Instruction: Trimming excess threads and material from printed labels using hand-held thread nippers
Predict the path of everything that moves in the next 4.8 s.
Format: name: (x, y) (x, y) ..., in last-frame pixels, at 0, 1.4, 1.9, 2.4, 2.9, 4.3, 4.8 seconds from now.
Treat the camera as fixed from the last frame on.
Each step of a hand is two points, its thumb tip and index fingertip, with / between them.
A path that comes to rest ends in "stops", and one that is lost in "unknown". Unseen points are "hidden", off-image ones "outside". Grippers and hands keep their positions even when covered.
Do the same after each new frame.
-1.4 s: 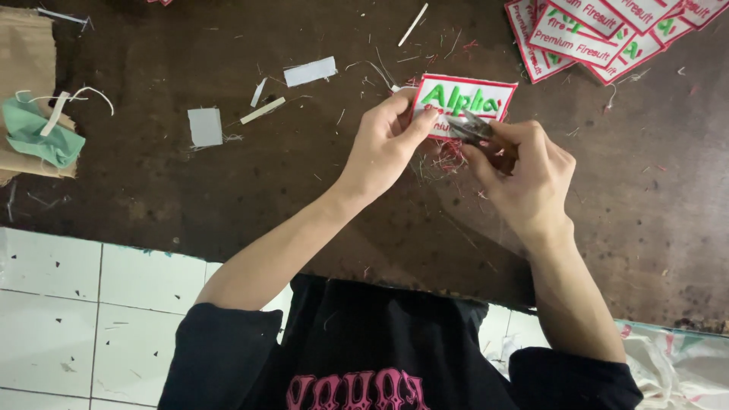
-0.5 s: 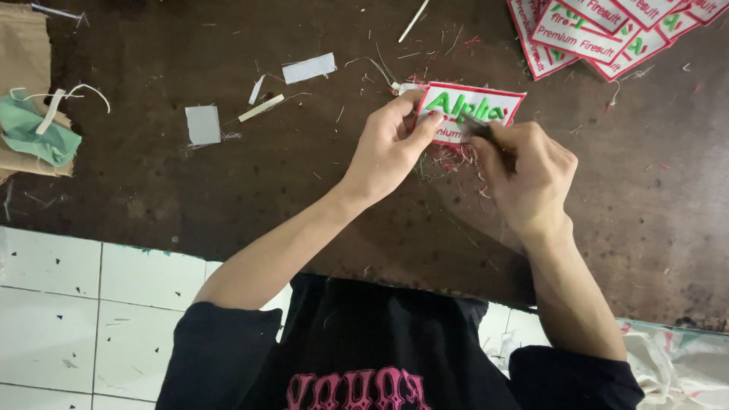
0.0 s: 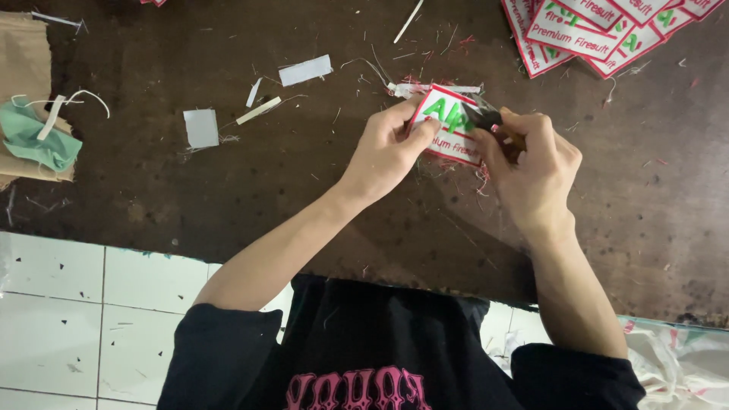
red-bordered Alpha patch: (451, 125) (457, 129) (443, 144) (450, 145) (451, 147) (450, 151) (451, 156)
metal thread nippers: (492, 122) (515, 129) (490, 144) (518, 136) (506, 140) (494, 149) (493, 149)
left hand: (438, 126)/(445, 116) (433, 127)/(448, 124) (431, 130)/(443, 127) (432, 133)/(448, 121) (450, 141)/(460, 132) (456, 139)/(460, 128) (459, 143)/(460, 131)
right hand: (474, 129)/(506, 120) (492, 137)/(514, 136) (474, 152)/(494, 146) (485, 138)/(498, 133) (487, 146)/(496, 139) (473, 154)/(490, 160) (473, 153)/(490, 161)

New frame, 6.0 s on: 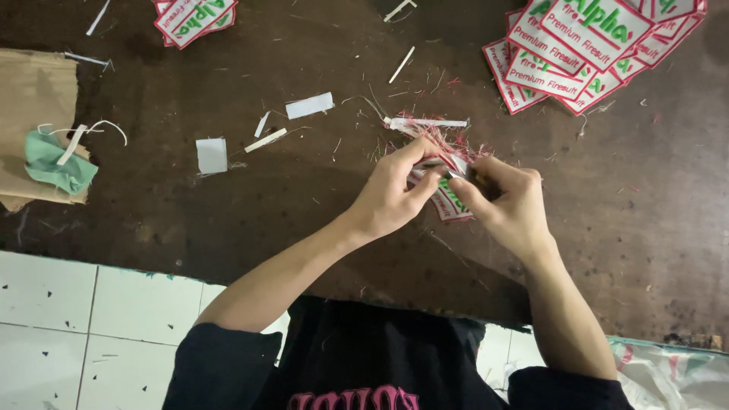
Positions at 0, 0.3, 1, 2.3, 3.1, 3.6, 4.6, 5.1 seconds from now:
red-bordered Alpha patch: (444, 186) (444, 187) (444, 182) (466, 135) (449, 118) (448, 129) stops
metal thread nippers: (480, 180) (474, 178) (490, 167) (459, 177) (483, 157) (470, 156) (472, 166) (482, 160)
left hand: (442, 172)/(447, 167) (442, 174)/(450, 167) (439, 159)/(445, 164) (438, 158)/(448, 171) (423, 137)/(434, 144) (421, 139)/(430, 143) (428, 134)/(440, 140) (431, 146)/(434, 132)
right hand: (455, 181)/(468, 182) (454, 179)/(469, 191) (476, 172)/(477, 176) (455, 192)/(464, 155) (459, 164)/(493, 147) (456, 166)/(481, 140) (455, 176)/(474, 160) (463, 169)/(487, 156)

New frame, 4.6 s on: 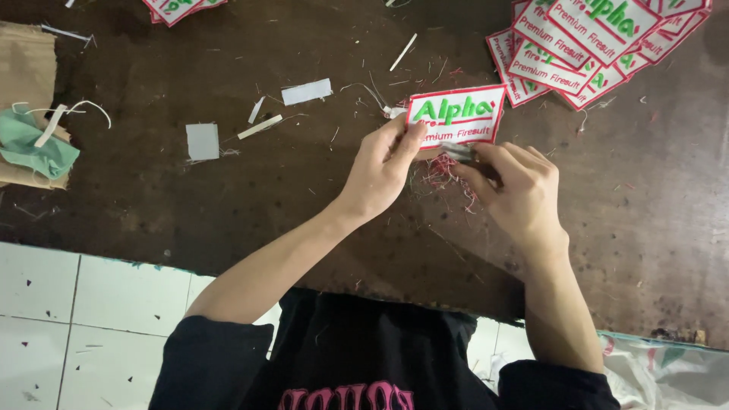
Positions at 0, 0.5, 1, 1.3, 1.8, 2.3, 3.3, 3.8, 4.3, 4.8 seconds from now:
metal thread nippers: (473, 158) (484, 152) (473, 155) (478, 158) (471, 159) (469, 155) (492, 161) (458, 156) (462, 159) (464, 160)
left hand: (433, 123)/(443, 131) (435, 137)/(436, 122) (438, 138)/(436, 119) (442, 136)/(442, 120) (437, 145)/(439, 130) (436, 143)/(441, 150) (430, 139)/(445, 120) (427, 135)/(440, 114) (433, 139)/(446, 124) (432, 140)/(443, 128)
right hand: (456, 168)/(475, 152) (465, 161)/(489, 148) (452, 163)/(482, 152) (461, 161)/(474, 161) (454, 167)/(474, 161) (450, 165)/(477, 165) (468, 160)/(496, 131) (443, 165)/(476, 150) (440, 164)/(466, 156) (447, 169)/(464, 166)

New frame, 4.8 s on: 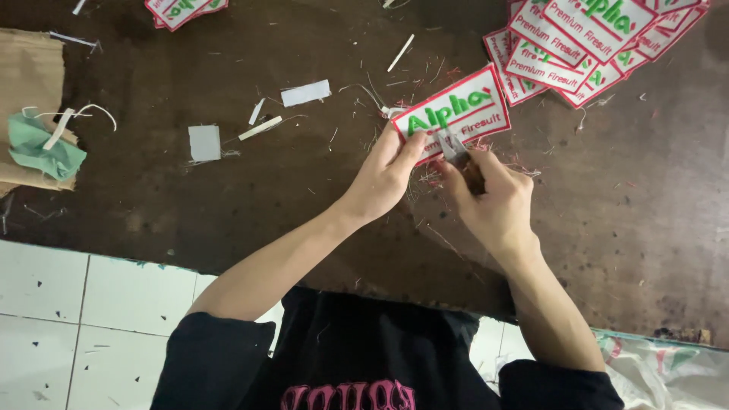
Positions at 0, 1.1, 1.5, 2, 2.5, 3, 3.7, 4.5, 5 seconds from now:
red-bordered Alpha patch: (452, 114) (451, 138) (438, 131) (420, 112) (418, 107) (421, 105) (420, 114) stops
metal thread nippers: (460, 157) (517, 143) (540, 144) (503, 149) (489, 142) (481, 151) (474, 151) (470, 154) (482, 147)
left hand: (426, 138)/(438, 126) (464, 174)/(472, 142) (443, 146)/(449, 156) (428, 131)/(438, 134) (434, 133)/(438, 140) (434, 134)/(445, 144) (428, 149)/(426, 158) (432, 151)/(433, 154) (428, 136)/(425, 141)
right hand: (444, 167)/(461, 163) (471, 147)/(475, 167) (502, 143)/(489, 162) (483, 157)/(493, 153) (470, 148)/(498, 132) (465, 155)/(481, 142) (456, 157)/(480, 144) (458, 164)/(472, 152) (466, 157)/(487, 144)

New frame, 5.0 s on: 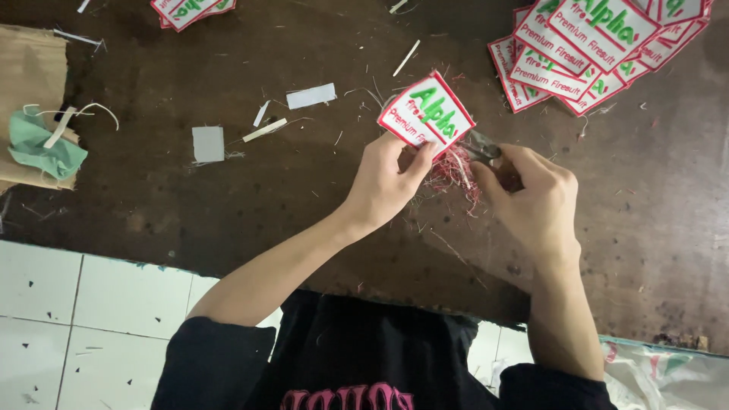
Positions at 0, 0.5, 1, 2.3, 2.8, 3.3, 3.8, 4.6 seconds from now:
red-bordered Alpha patch: (426, 117) (434, 126) (439, 139) (464, 115) (468, 112) (473, 109) (480, 120) (477, 105)
metal thread nippers: (487, 154) (481, 166) (502, 161) (462, 164) stops
left hand: (436, 142)/(432, 147) (441, 146)/(436, 148) (458, 163)/(452, 156) (423, 132)/(432, 119) (424, 136)/(440, 123) (425, 139)/(442, 125) (431, 136)/(447, 121) (436, 145)/(439, 131)
right hand: (472, 163)/(492, 151) (463, 170)/(477, 161) (480, 163)/(483, 157) (446, 172)/(471, 154) (444, 175)/(467, 162) stops

